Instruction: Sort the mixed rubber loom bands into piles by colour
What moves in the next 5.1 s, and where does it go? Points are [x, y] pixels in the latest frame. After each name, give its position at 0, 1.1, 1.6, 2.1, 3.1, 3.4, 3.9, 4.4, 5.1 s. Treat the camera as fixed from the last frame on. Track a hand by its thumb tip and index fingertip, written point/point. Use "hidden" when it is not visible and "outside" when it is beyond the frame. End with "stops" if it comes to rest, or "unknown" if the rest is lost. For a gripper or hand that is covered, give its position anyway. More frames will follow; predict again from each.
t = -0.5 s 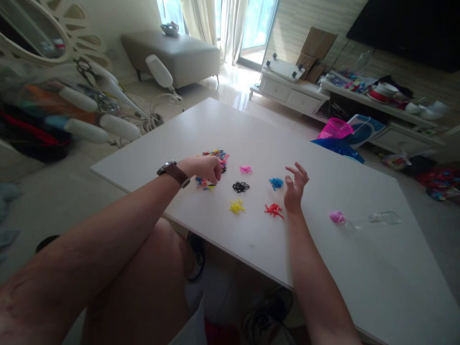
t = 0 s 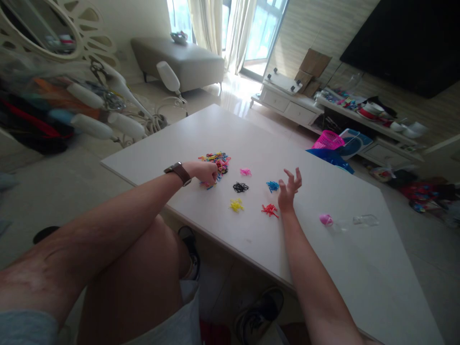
black loom band: hidden hidden hidden hidden [260, 156] [261, 166] [272, 175] [266, 174] [264, 175]
right hand: [281, 182]/[283, 171] [301, 186]/[296, 167] [294, 183]/[280, 163] [297, 178]/[272, 159] [293, 174]/[289, 154] [293, 179]/[292, 175] [273, 179]/[271, 173] [278, 183]/[275, 182] [275, 177]/[273, 178]

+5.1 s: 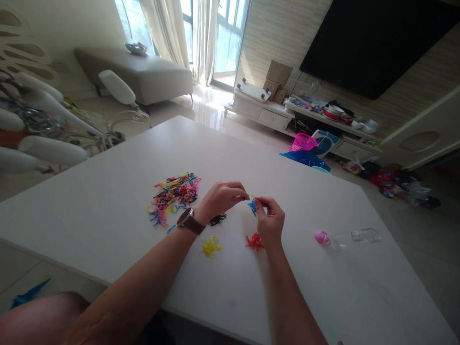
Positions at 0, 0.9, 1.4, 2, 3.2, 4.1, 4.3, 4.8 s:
black loom band: [244, 198] [230, 182] [234, 185] [237, 191] [223, 213] hidden hidden hidden
yellow loom band: [252, 197] [205, 245] hidden hidden hidden hidden hidden hidden
left hand: [247, 197]/[250, 200] [234, 181]/[228, 179] [236, 184]/[234, 183] [239, 191]/[239, 185] [212, 172]/[213, 172] [164, 205]/[164, 204] [164, 200]/[164, 200] [159, 197]/[159, 196]
right hand: [257, 200]/[255, 200] [211, 245]/[202, 247] [235, 213]/[231, 204] [235, 211]/[237, 193] [225, 223]/[218, 214] [228, 222]/[222, 220] stops

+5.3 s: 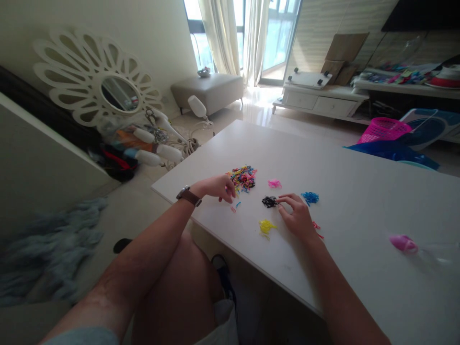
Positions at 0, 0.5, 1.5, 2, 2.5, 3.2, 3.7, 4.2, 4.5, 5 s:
blue loom band: [238, 204] [238, 204] [238, 204] [239, 204] hidden hidden [282, 198] stops
salmon pink loom band: [233, 209] [229, 200] hidden hidden hidden hidden hidden hidden hidden hidden
left hand: [233, 204]/[233, 200] [229, 204]/[228, 202] [223, 195]/[223, 195] [238, 205]/[238, 204] [247, 202]/[247, 202] [282, 203]/[276, 201] [272, 194]/[275, 193] [277, 205]/[277, 200] [277, 199]/[277, 201] [273, 195]/[274, 198]
right hand: [280, 205]/[275, 203] [281, 205]/[276, 203] [281, 205]/[276, 204] [282, 205]/[276, 205] [279, 205]/[274, 205] [279, 201]/[277, 202] [287, 197]/[286, 200] [286, 198]/[285, 201] [286, 199]/[285, 202] [292, 199]/[290, 202]

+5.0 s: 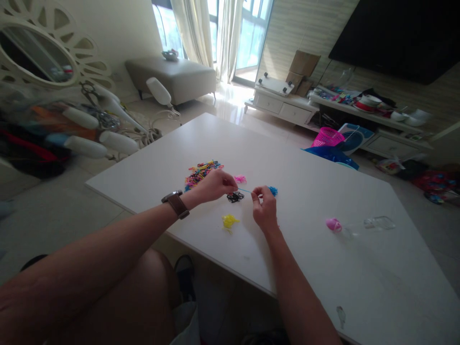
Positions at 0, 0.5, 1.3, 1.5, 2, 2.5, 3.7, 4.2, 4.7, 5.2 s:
blue loom band: [244, 191] [274, 195] hidden hidden hidden hidden hidden hidden hidden hidden
salmon pink loom band: hidden hidden [240, 200] [240, 198] [260, 188] [263, 189] hidden hidden hidden hidden
left hand: [237, 190]/[238, 193] [238, 195]/[242, 187] [242, 204]/[244, 194] [243, 203]/[239, 200] [234, 188]/[234, 188] [240, 178]/[239, 174] [202, 181]/[201, 180] [201, 185]/[202, 185] [202, 186]/[203, 184] [200, 188]/[207, 186]
right hand: [254, 193]/[253, 196] [276, 188]/[276, 191] [240, 201]/[238, 199] [241, 199]/[240, 200] [261, 188]/[261, 191] [265, 189]/[264, 191] [272, 213]/[278, 215] [265, 204]/[277, 210] [262, 201]/[272, 209] [260, 201]/[269, 209]

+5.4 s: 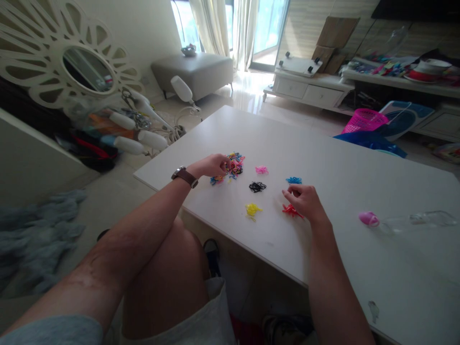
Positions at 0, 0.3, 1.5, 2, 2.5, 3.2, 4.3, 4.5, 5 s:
left hand: [223, 176]/[230, 173] [222, 186]/[229, 179] [261, 196]/[265, 188] [259, 187]/[263, 187] [273, 191]/[267, 192] [262, 164]/[259, 166] [258, 159]/[256, 164] [261, 159]/[258, 166] [258, 155]/[264, 164]
right hand: [283, 192]/[292, 199] [282, 192]/[290, 200] [260, 193]/[260, 192] [269, 187]/[270, 189] [271, 185]/[273, 187] [276, 184]/[276, 185] [274, 188]/[273, 189] stops

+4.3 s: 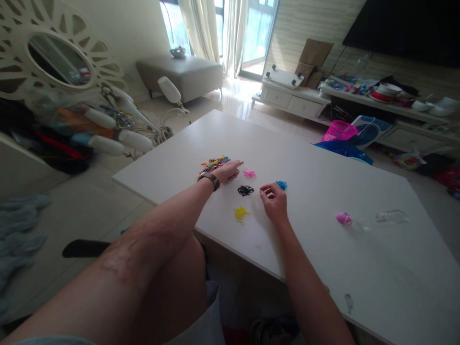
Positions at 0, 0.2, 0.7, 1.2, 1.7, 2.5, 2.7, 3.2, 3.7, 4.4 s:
left hand: [247, 162]/[244, 167] [250, 162]/[247, 169] [246, 158]/[252, 168] [260, 169]/[262, 180] [258, 186]/[266, 180] [249, 208]/[256, 202] [245, 209]/[257, 206] [250, 189]/[253, 187] [231, 165]/[231, 163] [218, 182]/[220, 178]
right hand: [262, 190]/[260, 192] [261, 190]/[260, 192] [262, 190]/[260, 191] [252, 192]/[250, 189] [257, 189]/[255, 191] [271, 183]/[271, 184] [277, 182]/[276, 183] [291, 181]/[289, 182] [289, 186]/[286, 185] [295, 189]/[293, 189]

